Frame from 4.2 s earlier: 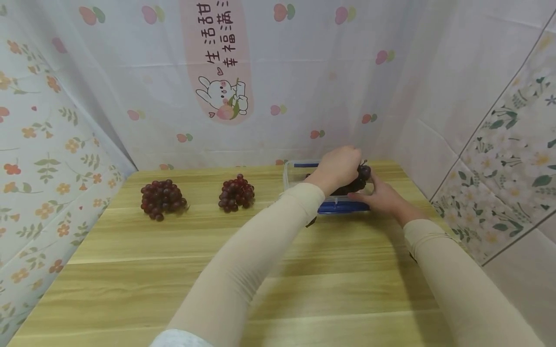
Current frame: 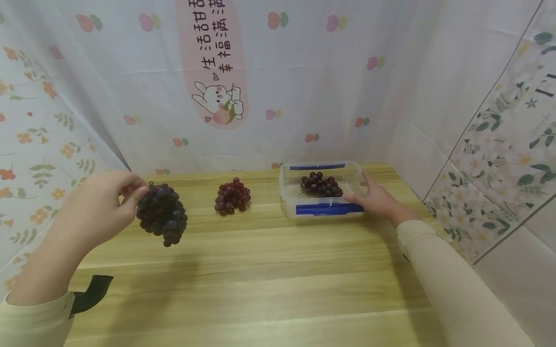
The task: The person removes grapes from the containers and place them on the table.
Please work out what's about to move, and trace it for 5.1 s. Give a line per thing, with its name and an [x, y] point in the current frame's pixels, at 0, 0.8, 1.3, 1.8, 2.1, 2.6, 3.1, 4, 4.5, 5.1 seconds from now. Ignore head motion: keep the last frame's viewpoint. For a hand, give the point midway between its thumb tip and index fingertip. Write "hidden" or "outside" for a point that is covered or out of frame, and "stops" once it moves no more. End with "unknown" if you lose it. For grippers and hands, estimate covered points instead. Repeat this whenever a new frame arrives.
bunch of black grapes: [162, 212] [144, 241] [157, 252] [160, 261] [160, 265] [151, 260] [139, 248] [138, 249] [146, 247] [136, 247]
left hand: [148, 194] [130, 224] [137, 237] [138, 256] [136, 263] [133, 244] [116, 240] [129, 228] [161, 234] [140, 238]

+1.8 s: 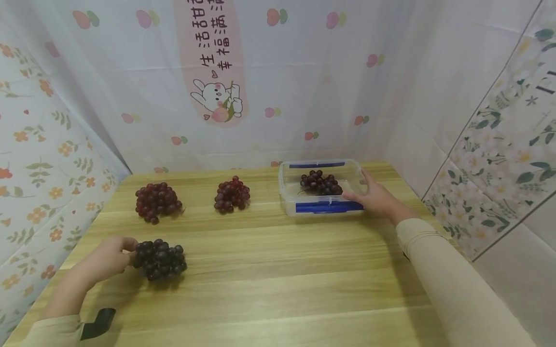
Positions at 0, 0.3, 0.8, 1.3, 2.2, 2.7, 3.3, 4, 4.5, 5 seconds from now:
bunch of black grapes: [160, 260] [160, 264] [150, 259] [138, 248] [137, 249] [145, 246] [135, 246] [134, 248] [123, 251] [123, 251]
left hand: [138, 256] [135, 262] [132, 243] [115, 239] [128, 227] [160, 233] [139, 238] [147, 238] [174, 205] [237, 180]

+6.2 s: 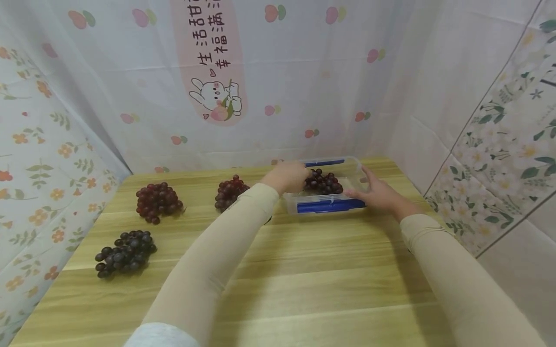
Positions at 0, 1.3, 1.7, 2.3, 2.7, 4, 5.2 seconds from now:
bunch of dark red grapes: [322, 182] [319, 186] [319, 186] [318, 186] [317, 185] [309, 159] [259, 154]
left hand: [311, 180] [318, 179] [315, 180] [311, 184] [311, 176] [312, 133] [256, 121]

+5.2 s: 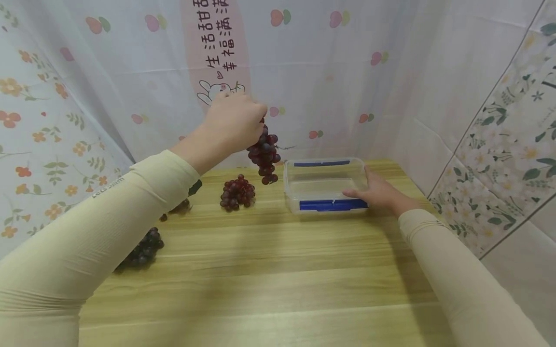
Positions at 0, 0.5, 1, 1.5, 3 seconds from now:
bunch of dark red grapes: [264, 153] [253, 180] [251, 209] [244, 218] [243, 245]
left hand: [261, 122] [247, 150] [244, 184] [239, 199] [254, 233]

